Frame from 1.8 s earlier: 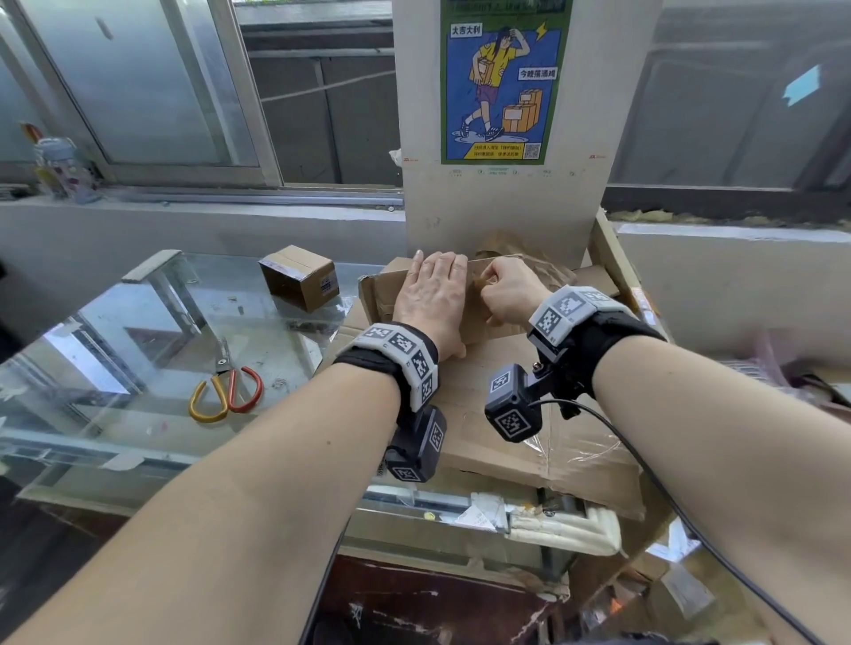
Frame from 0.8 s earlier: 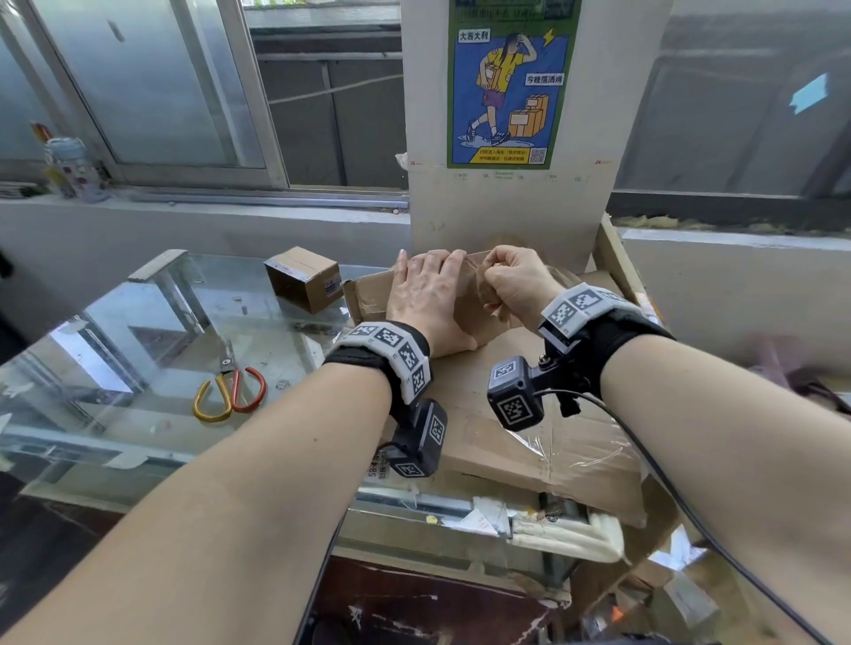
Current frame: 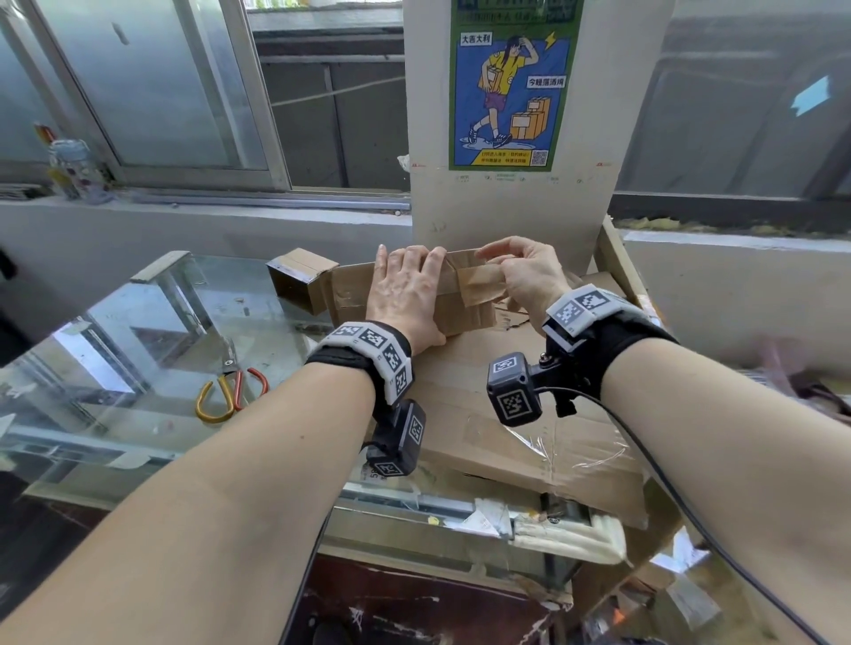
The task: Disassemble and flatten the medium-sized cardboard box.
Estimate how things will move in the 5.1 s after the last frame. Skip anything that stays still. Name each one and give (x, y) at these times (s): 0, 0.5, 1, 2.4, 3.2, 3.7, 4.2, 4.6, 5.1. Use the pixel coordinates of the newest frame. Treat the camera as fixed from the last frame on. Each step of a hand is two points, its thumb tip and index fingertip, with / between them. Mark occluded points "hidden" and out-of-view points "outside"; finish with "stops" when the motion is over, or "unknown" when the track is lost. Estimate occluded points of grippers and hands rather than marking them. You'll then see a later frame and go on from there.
medium cardboard box: (415, 295) (420, 301) (407, 302) (397, 301) (399, 293) (401, 290) (398, 307) (402, 301) (409, 297)
left hand: (450, 335)/(442, 247) (455, 344)/(463, 247) (446, 344)/(451, 251) (444, 334)/(448, 245) (410, 335)/(447, 261) (450, 294)/(417, 257) (409, 357)/(382, 267) (408, 305)/(319, 274) (377, 275)/(344, 279)
right hand: (505, 275)/(478, 260) (462, 286)/(493, 287) (482, 284)/(486, 301) (498, 290)/(513, 290) (507, 289)/(531, 298) (522, 282)/(503, 269) (475, 302)/(459, 297) (468, 312)/(457, 292) (457, 343)/(443, 276)

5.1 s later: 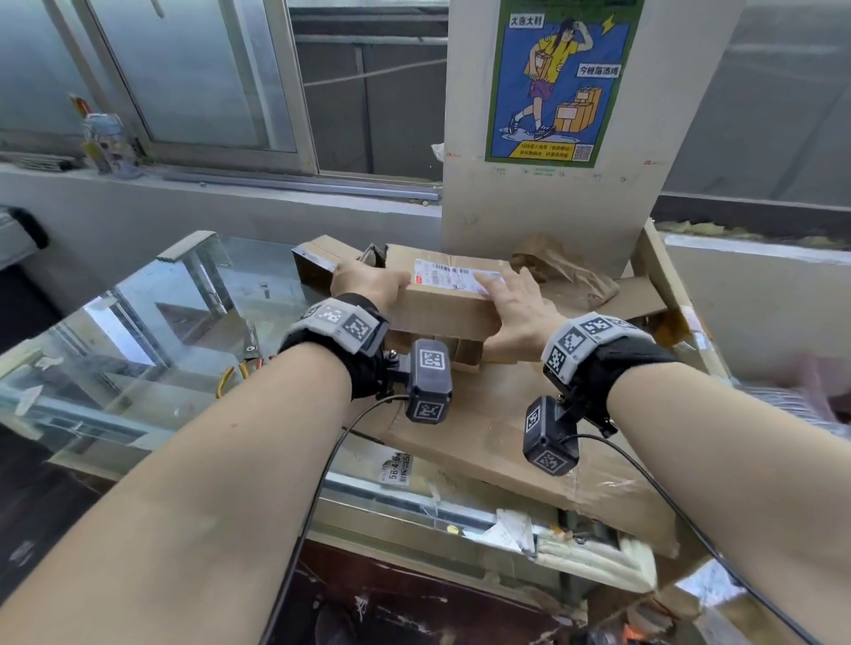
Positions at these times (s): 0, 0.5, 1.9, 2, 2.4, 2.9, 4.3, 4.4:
medium cardboard box: (439, 295) (472, 288) (515, 269) (533, 270) (524, 248) (506, 269) (526, 293) (526, 290)
left hand: (407, 271)/(372, 272) (444, 326)/(415, 330) (503, 231)/(527, 202) (536, 243)/(552, 218) (548, 238)/(534, 240) (517, 324)/(552, 295) (479, 328)/(471, 311) (482, 325)/(475, 321)
right hand: (487, 346)/(476, 275) (558, 227)/(549, 251) (568, 307)/(571, 310) (563, 301)/(559, 303) (542, 284)/(533, 276) (525, 288)/(532, 280) (562, 307)/(569, 307) (561, 308)/(564, 305)

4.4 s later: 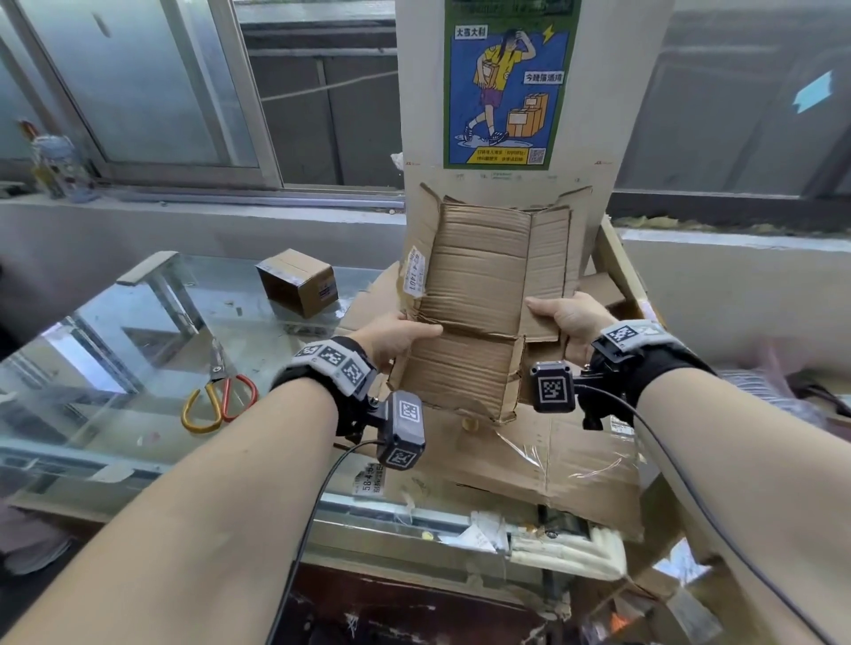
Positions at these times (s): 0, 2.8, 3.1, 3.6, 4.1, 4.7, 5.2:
medium cardboard box: (485, 293) (505, 360) (474, 390) (457, 389) (478, 376) (450, 348) (439, 363)
left hand: (444, 329)/(439, 326) (450, 368)/(488, 373) (443, 419)/(463, 423) (443, 355)/(407, 344) (458, 313)/(454, 314) (432, 307)/(412, 293) (416, 387)/(425, 327)
right hand: (521, 308)/(524, 304) (582, 358)/(577, 346) (522, 372)/(519, 329) (515, 389)/(494, 360) (527, 402)/(511, 339) (465, 370)/(473, 318) (460, 379)/(468, 330)

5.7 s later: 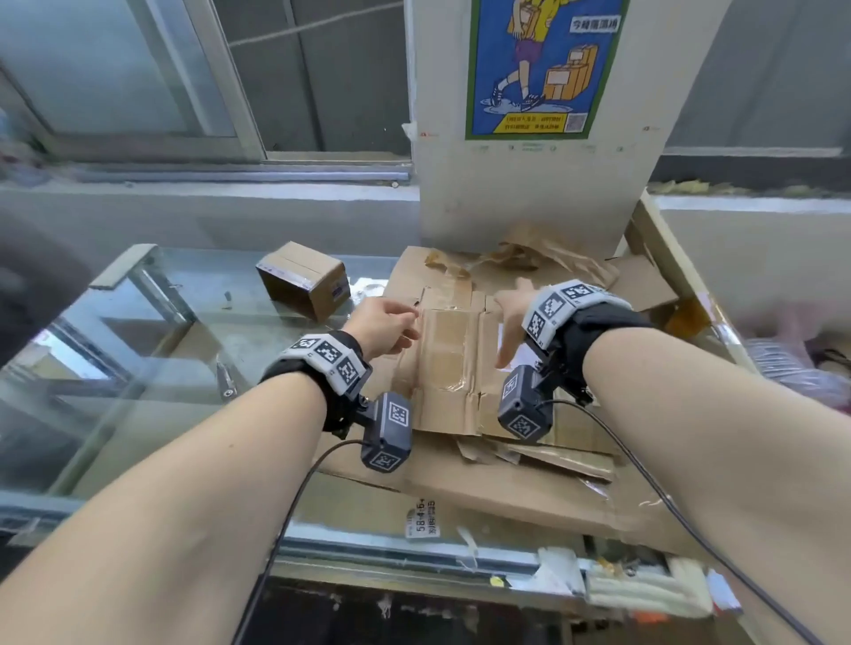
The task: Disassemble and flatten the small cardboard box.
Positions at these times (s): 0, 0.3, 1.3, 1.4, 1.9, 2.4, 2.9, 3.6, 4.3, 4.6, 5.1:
small cardboard box: (303, 281) (303, 281) (291, 295) (293, 296) (354, 275) (415, 299) (408, 318) (353, 336) (329, 374) stops
left hand: (409, 317)/(418, 317) (316, 300)/(327, 296) (266, 300)/(270, 305) (273, 295)/(279, 301) (311, 330)/(324, 299) (399, 294)/(404, 288) (370, 274)/(381, 296) (325, 350)/(351, 314) (282, 345)/(285, 355) (286, 346)/(293, 356) (287, 352)/(295, 358)
right hand: (501, 364)/(502, 312) (386, 311)/(411, 269) (306, 303)/(313, 289) (309, 310)/(314, 296) (330, 276)/(381, 204) (418, 332)/(431, 265) (400, 333)/(411, 273) (381, 322)/(397, 337) (301, 362)/(303, 353) (296, 379)/(309, 364) (302, 378)/(314, 368)

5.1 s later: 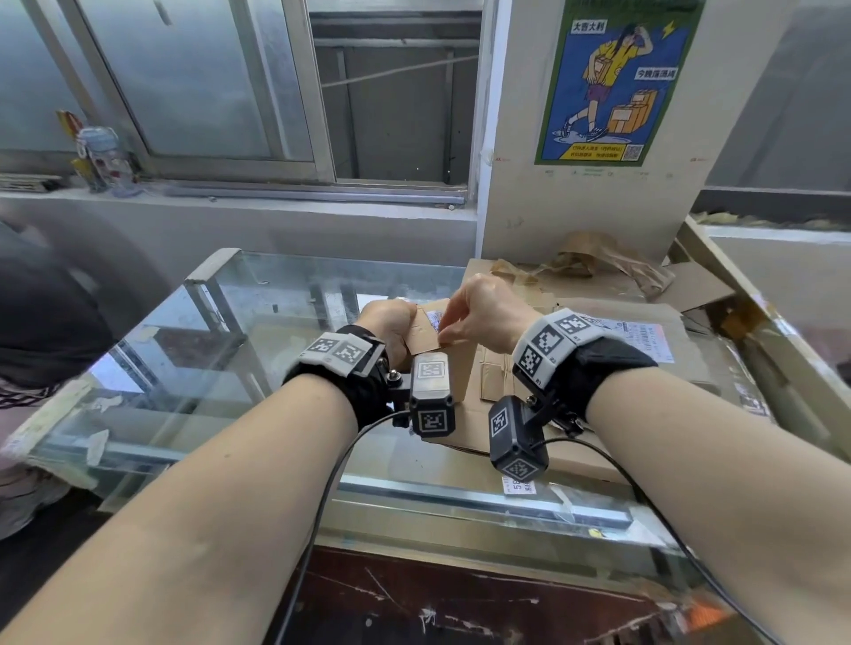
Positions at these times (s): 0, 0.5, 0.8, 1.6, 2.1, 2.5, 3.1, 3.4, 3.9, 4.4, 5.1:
small cardboard box: (440, 346) (440, 342) (447, 344) (447, 339) (452, 342) (452, 342) (445, 341) (451, 343) (448, 333) (443, 328) (442, 335)
left hand: (414, 319)/(427, 321) (413, 320)/(427, 317) (428, 311)/(437, 308) (425, 306)/(433, 300) (429, 304)/(435, 302) (426, 306)/(431, 303) (417, 307)/(423, 302) (429, 308)/(438, 304) (456, 302)/(433, 288) (445, 297)/(427, 285) (475, 337)/(444, 257)
right hand: (435, 336)/(442, 330) (451, 312)/(450, 321) (460, 323)/(463, 327) (453, 311)/(459, 315) (473, 296)/(476, 308) (476, 297)/(477, 306) (489, 311)/(482, 314) (479, 304)/(460, 308) (462, 297)/(475, 299) (474, 284)/(484, 292) (456, 270)/(467, 276)

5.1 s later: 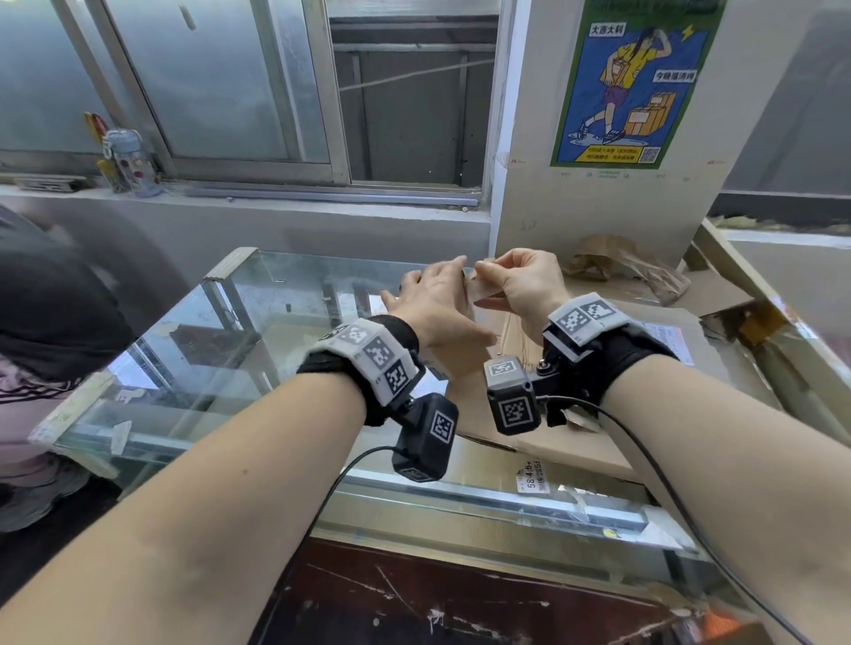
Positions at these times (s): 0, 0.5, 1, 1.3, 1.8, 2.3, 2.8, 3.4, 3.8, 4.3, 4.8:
small cardboard box: (459, 332) (460, 343) (469, 327) (472, 332) (459, 319) (440, 297) (459, 303) (468, 312) (467, 315) (470, 318) (471, 324)
left hand: (492, 335)/(462, 256) (479, 338)/(458, 282) (493, 309)/(446, 261) (486, 318)/(455, 281) (492, 323)/(448, 266) (482, 325)/(448, 259) (499, 331)/(461, 265) (498, 335)/(460, 265) (496, 336)/(462, 270) (485, 331)/(454, 271) (488, 337)/(450, 278)
right hand: (474, 268)/(485, 275) (461, 271)/(472, 281) (463, 248)/(475, 266) (471, 254)/(480, 273) (513, 270)/(501, 248) (473, 278)/(473, 248) (464, 299)/(472, 301) (481, 297)/(488, 294) (493, 295)/(494, 295) (511, 292)/(511, 293) (513, 293)/(516, 289)

